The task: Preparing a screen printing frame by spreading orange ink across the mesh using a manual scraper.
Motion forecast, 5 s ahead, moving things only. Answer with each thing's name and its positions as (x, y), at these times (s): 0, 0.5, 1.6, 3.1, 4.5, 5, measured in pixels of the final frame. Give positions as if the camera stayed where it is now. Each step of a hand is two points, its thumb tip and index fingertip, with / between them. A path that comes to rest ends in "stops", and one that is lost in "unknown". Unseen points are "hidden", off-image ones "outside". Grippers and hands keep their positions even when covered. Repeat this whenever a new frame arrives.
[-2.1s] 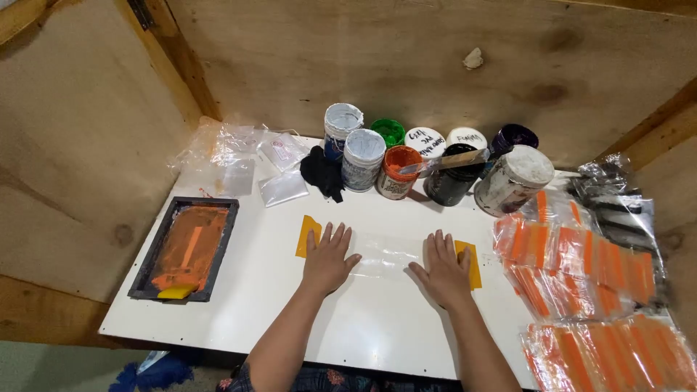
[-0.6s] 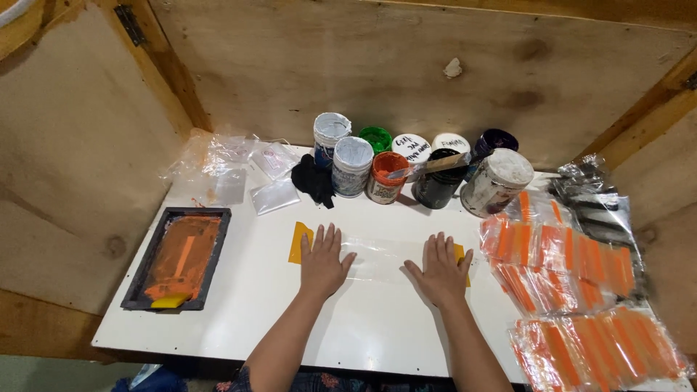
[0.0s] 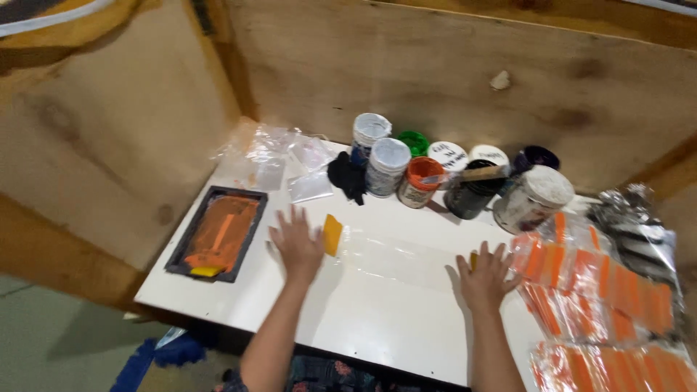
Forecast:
dark screen printing frame with orange mesh: (219, 233) (219, 235) (393, 255) (452, 270) (463, 278) (466, 275)
small yellow scraper: (207, 271) (207, 271) (369, 284) (449, 305) (462, 314) (462, 314)
left hand: (319, 229)/(302, 210) (171, 234)/(163, 207) (360, 261)/(356, 259) (430, 331)/(420, 278) (430, 315)/(436, 281) (430, 315)/(443, 288)
right hand: (460, 254)/(485, 243) (457, 256)/(476, 244) (460, 280)/(455, 271) (484, 290)/(481, 288) (499, 306)/(497, 298) (500, 305)/(501, 297)

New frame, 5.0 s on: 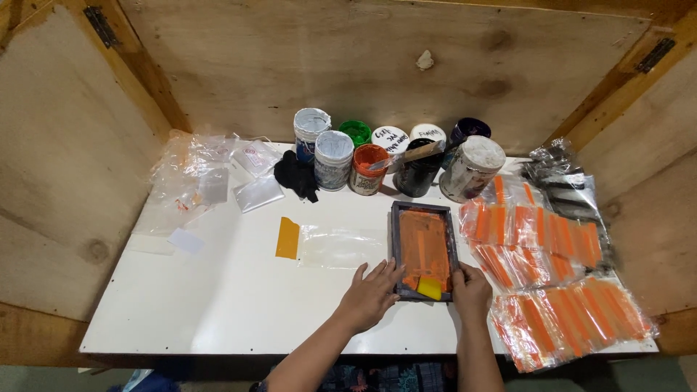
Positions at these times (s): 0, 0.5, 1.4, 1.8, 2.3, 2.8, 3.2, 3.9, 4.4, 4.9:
small yellow scraper: (429, 287) (429, 287) (429, 287) (429, 287) (429, 287) (425, 280) (441, 273) (424, 230) (415, 250) (417, 232)
left hand: (397, 296)/(404, 267) (395, 295)/(401, 267) (393, 287)/(395, 269) (408, 281)/(397, 233) (399, 283)/(398, 225) (395, 282)/(397, 228) stops
right hand: (459, 271)/(459, 263) (458, 271)/(458, 263) (456, 270)/(456, 265) (453, 272)/(453, 270) (458, 270)/(456, 265) (424, 284)/(424, 288) (452, 285)/(446, 275) (429, 236)/(423, 230) (422, 268)/(419, 255) (421, 242)/(420, 236)

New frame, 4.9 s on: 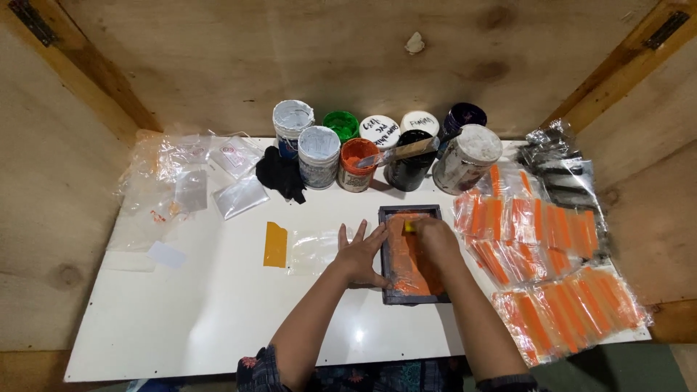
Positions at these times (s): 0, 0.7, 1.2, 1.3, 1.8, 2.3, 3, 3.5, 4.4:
small yellow scraper: (409, 228) (418, 238) (404, 243) (406, 266) (407, 226) (418, 274) (412, 226) (407, 230) (410, 245)
left hand: (391, 288)/(386, 231) (392, 288)/(386, 231) (390, 287)/(385, 231) (391, 288)/(385, 231) (392, 290)/(387, 232) (392, 290)/(387, 233) (395, 292)/(389, 233) (394, 241)/(390, 222) (388, 232)/(386, 215)
right hand: (413, 238)/(412, 232) (426, 249)/(422, 251) (409, 263)/(409, 255) (416, 276)/(414, 278) (415, 228)/(408, 225) (424, 282)/(420, 274) (416, 228)/(413, 226) (415, 235)/(411, 232) (419, 254)/(416, 250)

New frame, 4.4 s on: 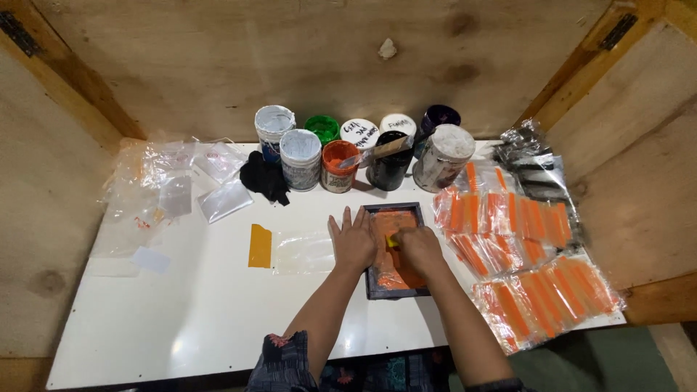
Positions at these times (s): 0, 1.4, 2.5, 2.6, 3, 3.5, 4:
small yellow scraper: (392, 242) (396, 274) (393, 218) (391, 216) (387, 261) (394, 223) (397, 270)
right hand: (401, 249)/(398, 246) (410, 277)/(401, 274) (403, 223)/(397, 223) (403, 219)/(396, 219) (403, 264)/(395, 265) (399, 227)/(395, 225) (414, 277)/(405, 271)

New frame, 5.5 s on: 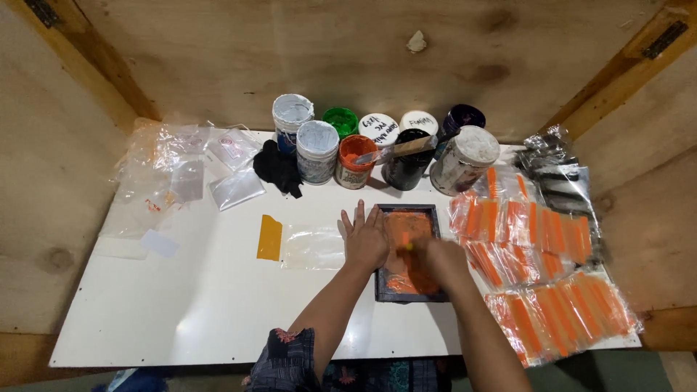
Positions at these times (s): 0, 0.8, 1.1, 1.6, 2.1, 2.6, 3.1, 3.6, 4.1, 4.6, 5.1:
small yellow scraper: (407, 247) (426, 268) (408, 284) (401, 232) (412, 284) (402, 231) (402, 215) (403, 281) (398, 218) (405, 285) (401, 251)
right hand: (417, 252)/(408, 247) (434, 274)/(428, 265) (428, 294)/(422, 298) (413, 235)/(409, 234) (424, 285)/(416, 283) (407, 236)/(410, 235) (410, 219)/(407, 216) (416, 285)/(411, 285) (403, 221)/(398, 219) (418, 288)/(413, 287) (406, 255)/(406, 252)

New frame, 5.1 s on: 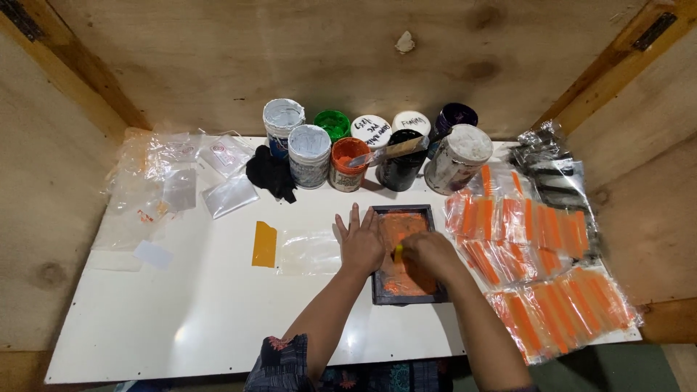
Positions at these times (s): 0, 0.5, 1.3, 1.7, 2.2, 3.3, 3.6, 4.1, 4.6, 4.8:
small yellow scraper: (399, 252) (401, 212) (404, 224) (398, 255) (401, 273) (401, 276) (405, 273) (392, 218) (391, 226) (394, 247)
left hand: (377, 230)/(376, 214) (376, 229)/(376, 214) (376, 230)/(376, 214) (376, 229)/(376, 214) (377, 230)/(377, 214) (378, 231)/(376, 214) (378, 231)/(376, 214) (391, 234)/(382, 217) (410, 273)/(380, 234) (406, 270)/(380, 234)
right hand: (403, 255)/(403, 253) (402, 218)/(399, 215) (407, 231)/(407, 228) (407, 260)/(405, 262) (407, 276)/(408, 277) (413, 280)/(409, 282) (414, 280)/(406, 279) (399, 220)/(393, 221) (400, 228)/(394, 232) (403, 252)/(400, 255)

